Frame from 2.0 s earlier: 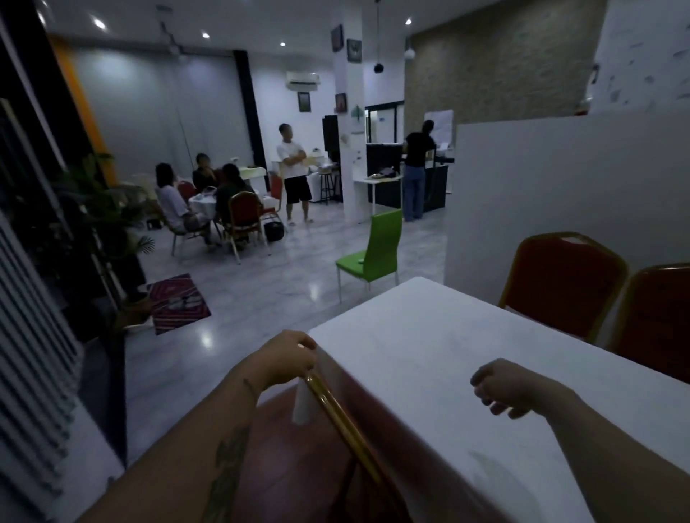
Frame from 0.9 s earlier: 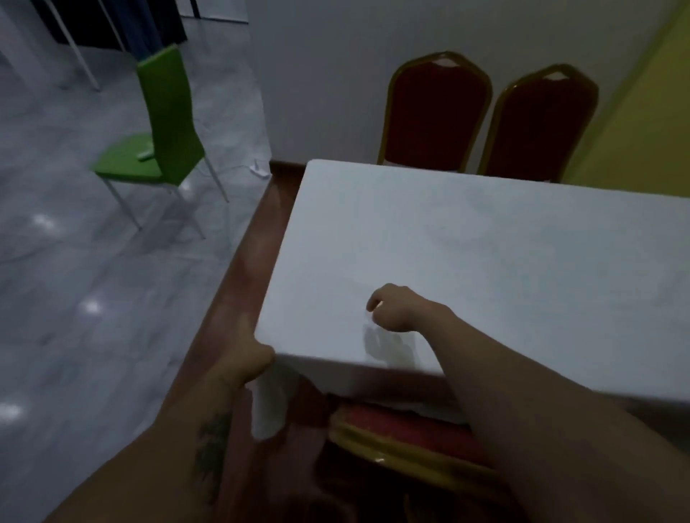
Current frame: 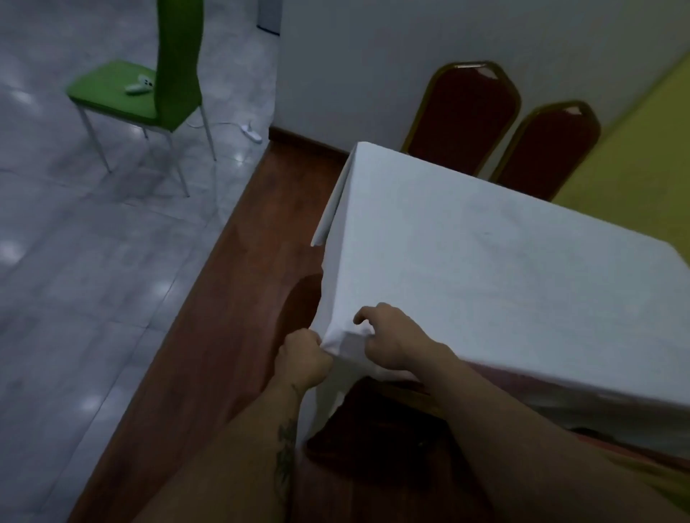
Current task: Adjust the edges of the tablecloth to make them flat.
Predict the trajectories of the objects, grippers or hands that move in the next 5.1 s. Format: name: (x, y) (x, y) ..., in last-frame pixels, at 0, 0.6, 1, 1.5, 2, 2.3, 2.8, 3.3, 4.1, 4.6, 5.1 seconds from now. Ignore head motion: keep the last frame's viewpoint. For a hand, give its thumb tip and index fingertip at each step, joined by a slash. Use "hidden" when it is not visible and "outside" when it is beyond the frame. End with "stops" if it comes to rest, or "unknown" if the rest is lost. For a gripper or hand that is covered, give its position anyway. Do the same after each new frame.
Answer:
white tablecloth: (491, 264) (461, 241) (440, 240) (429, 242) (453, 258) (479, 255) (479, 255) (479, 255) (488, 254) (491, 264) (465, 259)
left hand: (320, 359)/(322, 359) (294, 384)/(289, 372) (255, 411)/(248, 406) (272, 410)/(268, 373) (254, 370)/(255, 370) (269, 277)/(272, 269) (269, 165)/(277, 162) (304, 138)/(313, 142) (344, 163)/(342, 170) (334, 162)/(335, 168) (321, 163)/(325, 166)
right hand: (371, 338)/(356, 317) (323, 348)/(329, 337) (304, 367)/(303, 359) (282, 383)/(282, 374) (302, 356)/(305, 350) (341, 289)/(334, 280) (336, 189)/(338, 173) (355, 156)/(369, 146) (351, 140)/(362, 144) (350, 149)/(362, 157) (350, 148)/(353, 157)

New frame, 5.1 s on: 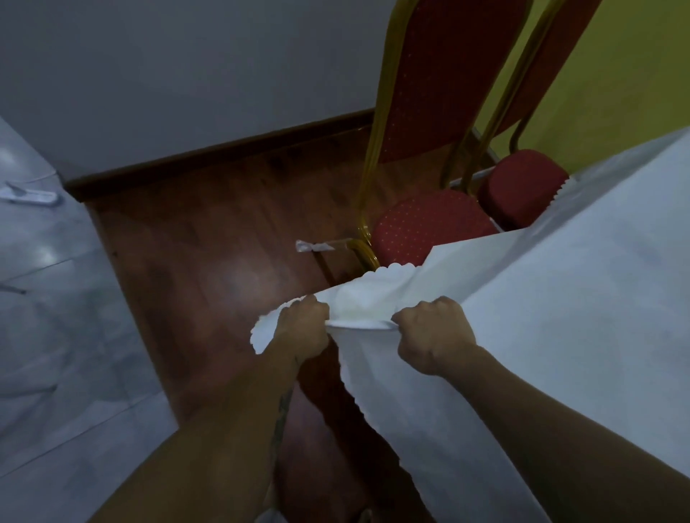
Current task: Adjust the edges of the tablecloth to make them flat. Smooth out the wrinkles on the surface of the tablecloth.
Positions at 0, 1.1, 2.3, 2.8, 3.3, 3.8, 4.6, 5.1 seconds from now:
white tablecloth: (593, 334) (599, 345) (632, 363) (604, 335) (583, 331) (594, 333) (601, 336) (583, 316)
left hand: (319, 333)/(323, 324) (320, 322)/(318, 300) (390, 330)/(388, 318) (525, 392)/(518, 347) (580, 437)/(542, 384) (575, 435)/(523, 386) (599, 449)/(567, 390) (596, 444)/(564, 385)
right hand: (396, 326)/(400, 324) (402, 324)/(402, 327) (436, 375)/(438, 318) (605, 521)/(609, 461) outside outside outside outside

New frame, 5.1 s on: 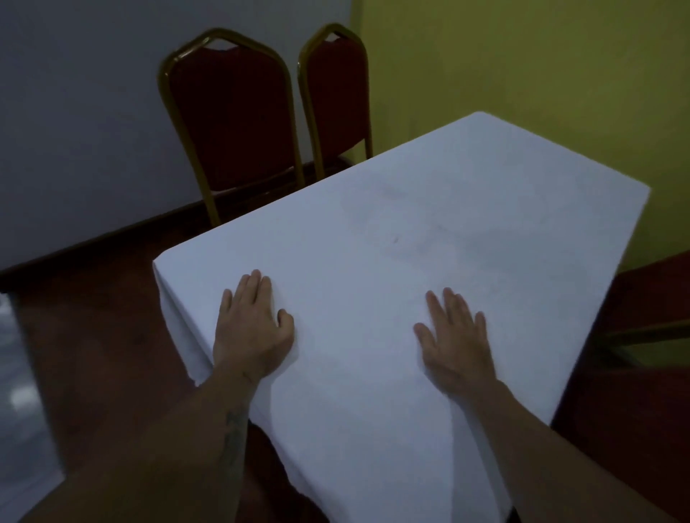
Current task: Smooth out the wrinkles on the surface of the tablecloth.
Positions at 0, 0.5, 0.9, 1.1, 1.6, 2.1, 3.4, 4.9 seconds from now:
white tablecloth: (399, 264) (402, 268) (403, 264) (401, 259) (417, 249) (406, 259) (425, 257) (424, 255)
left hand: (283, 310)/(262, 275) (280, 311)/(262, 275) (286, 310)/(266, 283) (351, 287)/(353, 272) (380, 250)/(393, 241) (333, 231)/(331, 213) (393, 263)/(372, 238) (395, 267)/(371, 244)
right hand: (422, 325)/(432, 294) (473, 328)/(489, 306) (468, 322)/(476, 295) (451, 301)/(464, 278) (458, 276)/(466, 255) (485, 283)/(496, 264) (463, 258)/(454, 232) (499, 284)/(494, 259)

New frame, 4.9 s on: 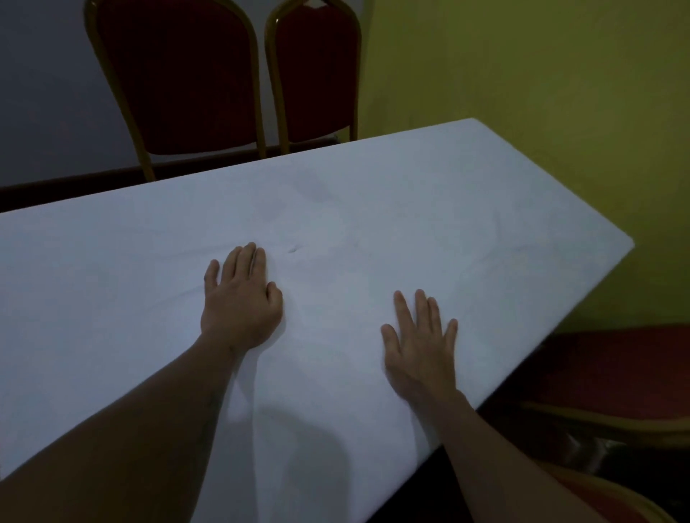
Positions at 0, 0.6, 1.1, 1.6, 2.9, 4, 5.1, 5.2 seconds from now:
white tablecloth: (313, 275) (314, 273) (371, 267) (367, 264) (409, 239) (402, 232) (367, 247) (366, 249)
left hand: (271, 283)/(257, 249) (312, 285)/(299, 254) (364, 276)/(330, 259) (368, 279)/(333, 261) (434, 235)/(415, 220) (462, 209)/(452, 188) (350, 202)/(333, 183) (348, 204)/(332, 184)
right hand: (390, 328)/(402, 295) (418, 337)/(407, 307) (415, 289)/(410, 255) (526, 267)/(532, 246) (475, 234)/(449, 220) (488, 211)/(476, 191) (477, 210)/(466, 193) (447, 206)/(443, 191)

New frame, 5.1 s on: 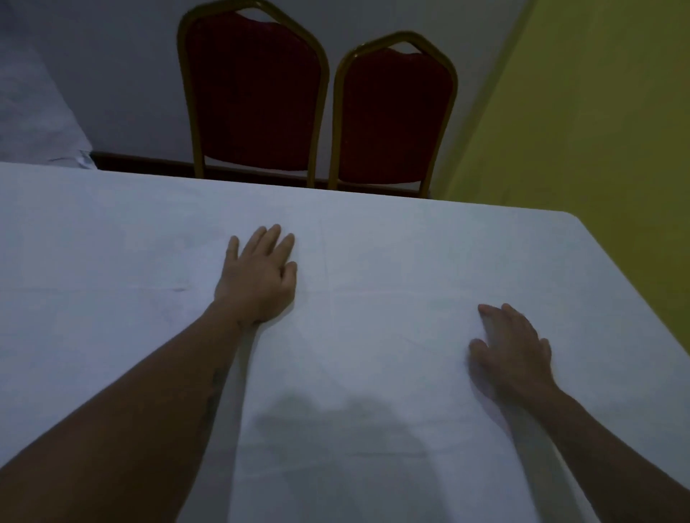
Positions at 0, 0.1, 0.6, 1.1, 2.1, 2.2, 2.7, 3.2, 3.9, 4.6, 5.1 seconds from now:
white tablecloth: (291, 324) (288, 326) (294, 331) (314, 340) (366, 338) (365, 339) (365, 340) (472, 370) (451, 363) (391, 369) (406, 355)
left hand: (290, 260)/(289, 231) (288, 262)/(287, 232) (287, 263)/(286, 233) (284, 262)/(283, 233) (446, 344)/(430, 303) (450, 346)/(432, 303) (449, 344)/(430, 302) (454, 348)/(425, 301) (496, 356)/(456, 317) (453, 340)/(426, 317) (438, 338)/(401, 311)
right hand: (475, 340)/(480, 308) (429, 316)/(443, 292) (380, 322)/(400, 287) (576, 440)/(607, 414) (642, 495)/(677, 468) (660, 508)/outside (511, 386)/(523, 343) outside (648, 459)/(625, 402) (558, 465)/(522, 403) (548, 332)/(524, 296)

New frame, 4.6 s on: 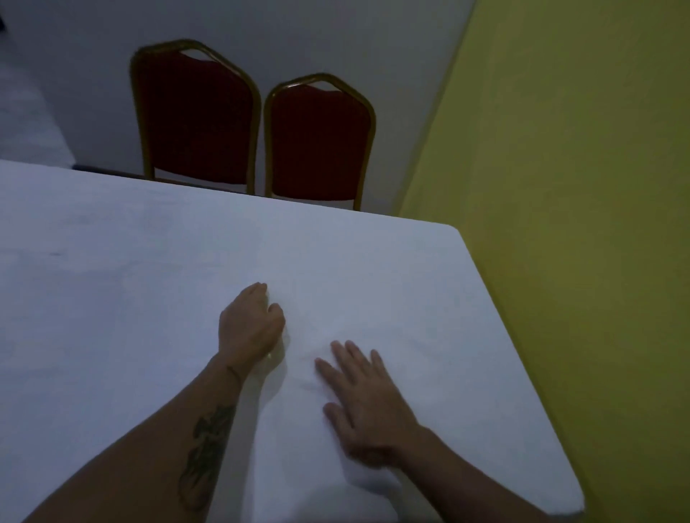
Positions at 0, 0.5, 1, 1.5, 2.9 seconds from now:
white tablecloth: (199, 318) (232, 316) (231, 302) (243, 291) (238, 298)
left hand: (273, 304)/(264, 289) (272, 307)/(247, 285) (270, 281)/(261, 272) (267, 262)/(255, 244) (280, 276)/(261, 255)
right hand: (326, 402)/(320, 356) (376, 309)/(368, 282) (409, 279)/(411, 260) (339, 244)/(335, 224) (478, 363)/(489, 340)

